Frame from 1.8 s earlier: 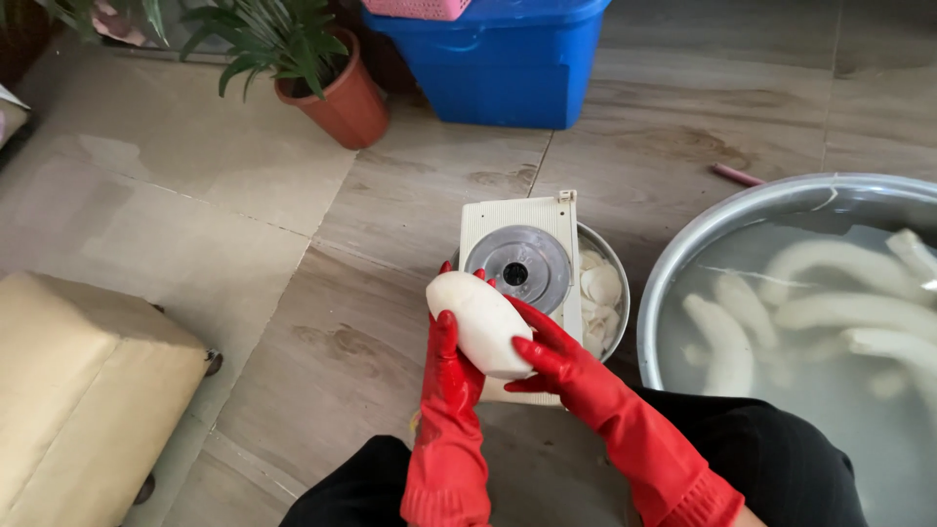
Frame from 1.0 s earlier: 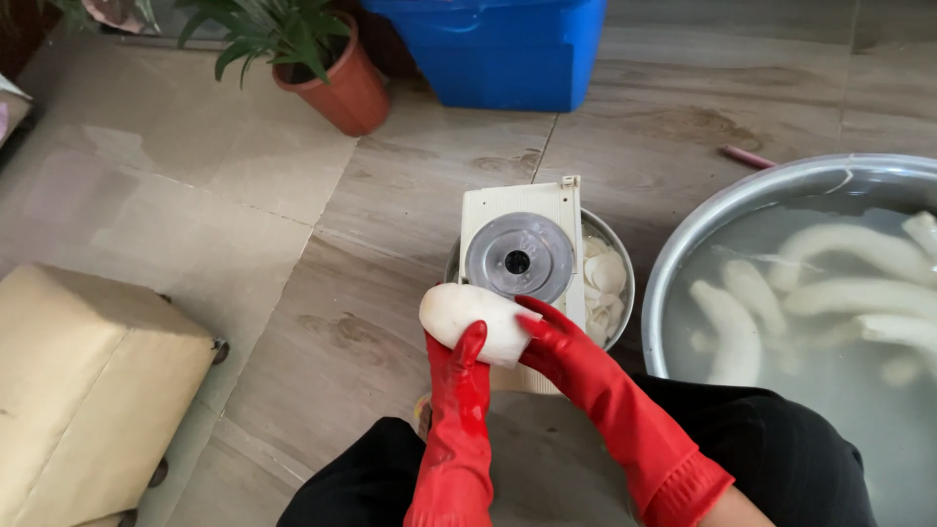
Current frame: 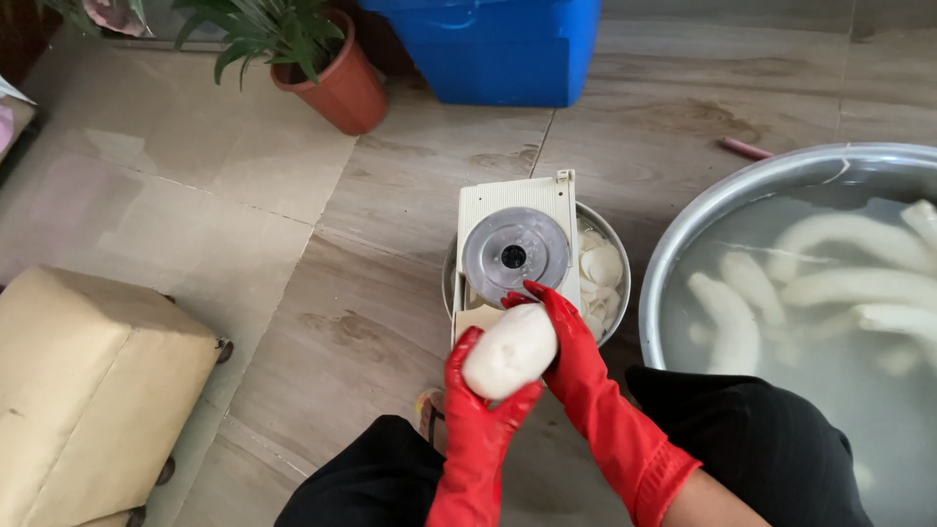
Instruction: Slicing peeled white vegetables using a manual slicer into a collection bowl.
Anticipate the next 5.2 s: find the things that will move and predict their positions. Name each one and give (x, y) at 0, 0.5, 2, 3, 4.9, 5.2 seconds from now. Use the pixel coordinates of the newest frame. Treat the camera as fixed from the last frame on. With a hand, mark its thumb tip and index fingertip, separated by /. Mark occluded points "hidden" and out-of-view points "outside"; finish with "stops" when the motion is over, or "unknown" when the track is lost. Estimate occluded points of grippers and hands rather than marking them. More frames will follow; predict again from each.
peeled white vegetable chunk: (509, 351) (492, 360) (505, 353) (507, 356) (499, 339) (495, 349)
left hand: (535, 391)/(474, 338) (514, 396)/(475, 339) (524, 382)/(499, 326) (525, 390)/(496, 330) (528, 367)/(471, 325) (513, 383)/(470, 329)
right hand: (546, 295)/(527, 281) (521, 331)/(511, 303) (539, 278)/(573, 265) (545, 286)/(567, 264) (543, 286)/(582, 267) (558, 300)/(547, 278)

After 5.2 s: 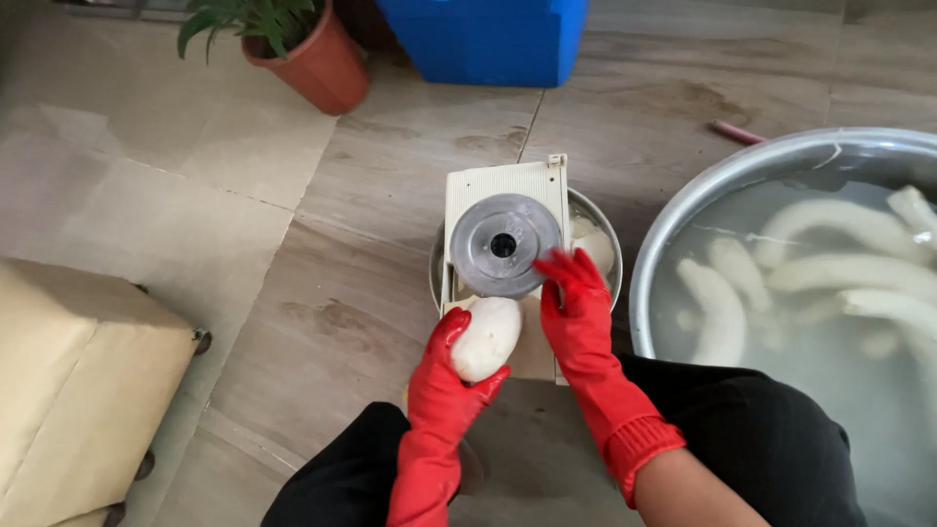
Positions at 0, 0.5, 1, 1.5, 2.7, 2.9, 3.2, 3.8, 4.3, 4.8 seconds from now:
peeled white vegetable chunk: (486, 338) (461, 330) (446, 314) (467, 306) (453, 321) (466, 326) (470, 326) (467, 337) (473, 311) (478, 288)
left hand: (505, 373)/(461, 319) (496, 326)/(403, 313) (416, 296)/(446, 283) (480, 302)/(443, 270) (481, 308)/(417, 314) (495, 327)/(418, 317) (485, 334)/(421, 312) (484, 339)/(417, 326) (496, 306)/(424, 295) (496, 285)/(425, 277)
right hand: (551, 288)/(539, 265) (517, 328)/(501, 313) (526, 295)/(512, 271) (484, 279)/(494, 295) (522, 308)/(501, 277) (521, 319)/(496, 296) (530, 318)/(501, 286) (538, 277)/(575, 251) (528, 279)/(571, 252) (525, 278)/(571, 250)

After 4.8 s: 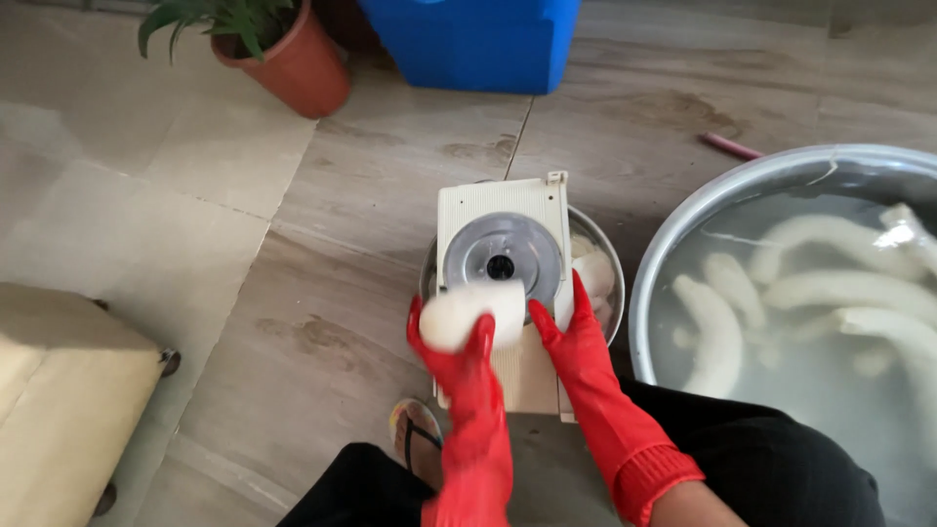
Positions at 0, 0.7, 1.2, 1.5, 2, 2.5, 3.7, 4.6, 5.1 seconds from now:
peeled white vegetable chunk: (473, 315) (456, 363) (460, 334) (462, 318) (460, 342) (461, 363) (459, 365) (465, 357) (479, 370)
left hand: (493, 312)/(416, 302) (473, 363)/(400, 350) (474, 334)/(400, 322) (479, 319)/(404, 312) (476, 344)/(402, 338) (478, 363)/(404, 352) (477, 361)/(402, 353) (503, 372)/(437, 325) (515, 405)/(458, 344)
right hand: (523, 303)/(569, 271) (528, 304)/(567, 268) (530, 302)/(569, 267) (527, 303)/(567, 270) (529, 301)/(570, 265) (528, 301)/(569, 266) (526, 302)/(568, 270) (528, 340)/(506, 304) (511, 383)/(492, 328)

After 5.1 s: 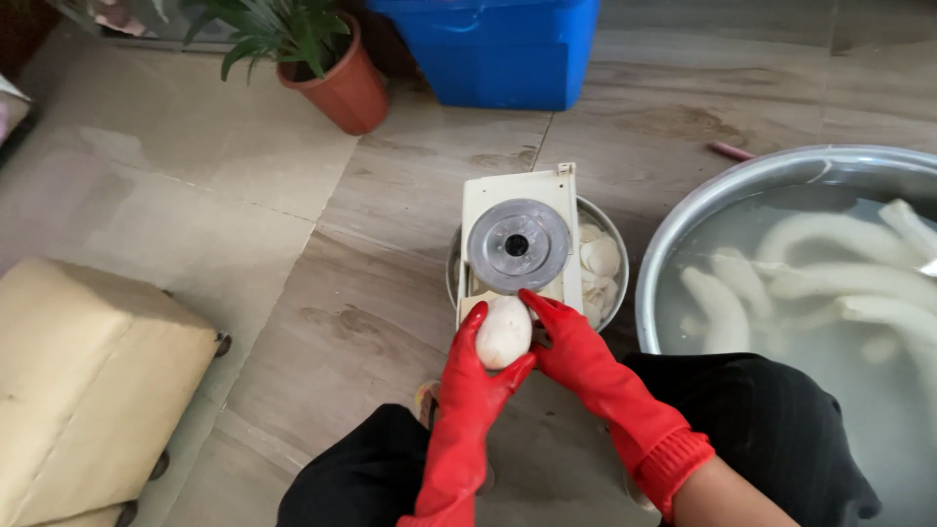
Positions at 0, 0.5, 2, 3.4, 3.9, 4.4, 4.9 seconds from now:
peeled white vegetable chunk: (502, 331) (499, 325) (484, 309) (490, 255) (494, 274) (490, 298) (486, 316)
left hand: (534, 361)/(485, 306) (501, 359)/(493, 301) (524, 309)/(445, 285) (519, 254)/(450, 239) (527, 272)/(451, 257) (523, 297)/(445, 281) (516, 307)/(440, 291)
right hand: (530, 344)/(515, 296) (549, 324)/(535, 303) (538, 266)/(572, 258) (541, 266)/(578, 253) (540, 273)/(576, 258) stops

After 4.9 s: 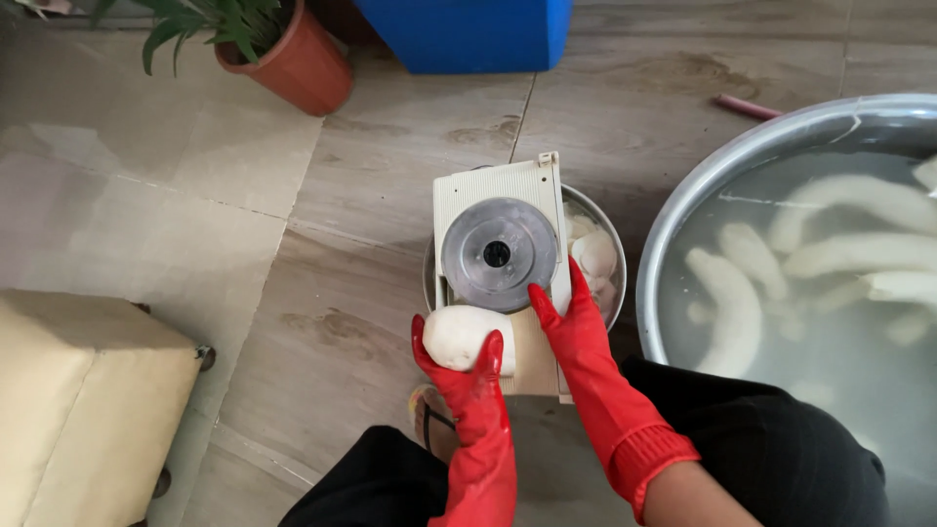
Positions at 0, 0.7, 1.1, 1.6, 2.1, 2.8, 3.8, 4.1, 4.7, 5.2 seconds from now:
peeled white vegetable chunk: (468, 340) (468, 309) (468, 314) (468, 248) (464, 301) (465, 331) (468, 358) (469, 282) (466, 278) (469, 290)
left hand: (501, 327)/(414, 315) (505, 302)/(415, 294) (505, 303)/(417, 293) (497, 239)/(420, 238) (471, 295)/(430, 269) (463, 315)/(404, 302) (496, 368)/(427, 340) (494, 296)/(426, 276) (492, 289)/(418, 272) (495, 301)/(422, 283)
right hand: (528, 287)/(568, 259) (526, 287)/(567, 260) (529, 290)/(569, 261) (527, 282)/(567, 256) (528, 292)/(525, 287) (479, 375)/(496, 282) (528, 293)/(569, 252) (523, 293)/(565, 253) stops

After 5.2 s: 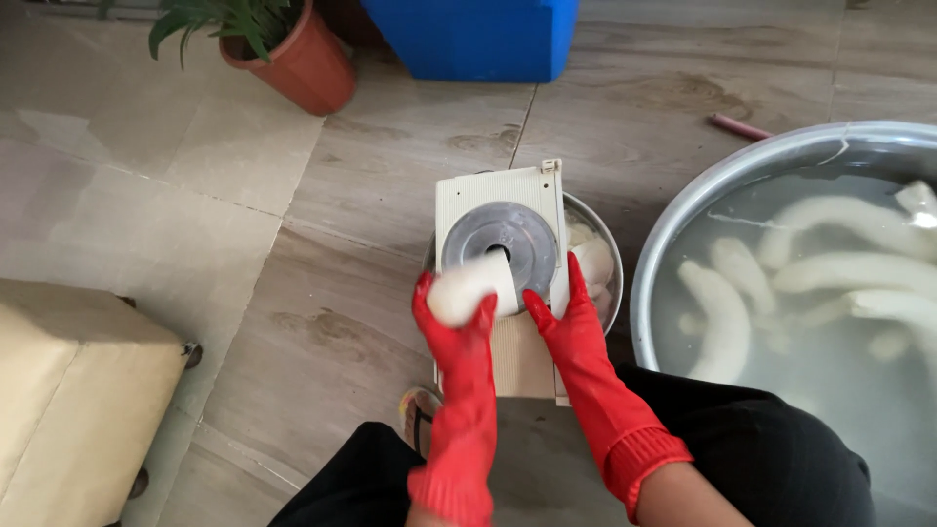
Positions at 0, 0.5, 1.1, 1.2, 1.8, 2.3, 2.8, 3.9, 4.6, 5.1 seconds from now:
peeled white vegetable chunk: (473, 288) (480, 311) (477, 306) (476, 274) (475, 275) (473, 292) (476, 314) (493, 332) (480, 341) (475, 342)
left hand: (499, 301)/(426, 280) (501, 322)/(434, 302) (498, 315)/(430, 298) (496, 287)/(428, 273) (500, 288)/(428, 273) (495, 301)/(422, 287) (497, 319)/(427, 305) (518, 358)/(466, 311) (517, 344)/(436, 306) (509, 341)/(439, 312)
right hand: (521, 297)/(568, 259) (531, 293)/(574, 253) (533, 292)/(574, 254) (533, 290)/(575, 253) (530, 293)/(574, 257) (529, 294)/(573, 259) (532, 291)/(574, 256) (561, 302)/(546, 266) (514, 381)/(517, 341) (551, 300)/(572, 261)

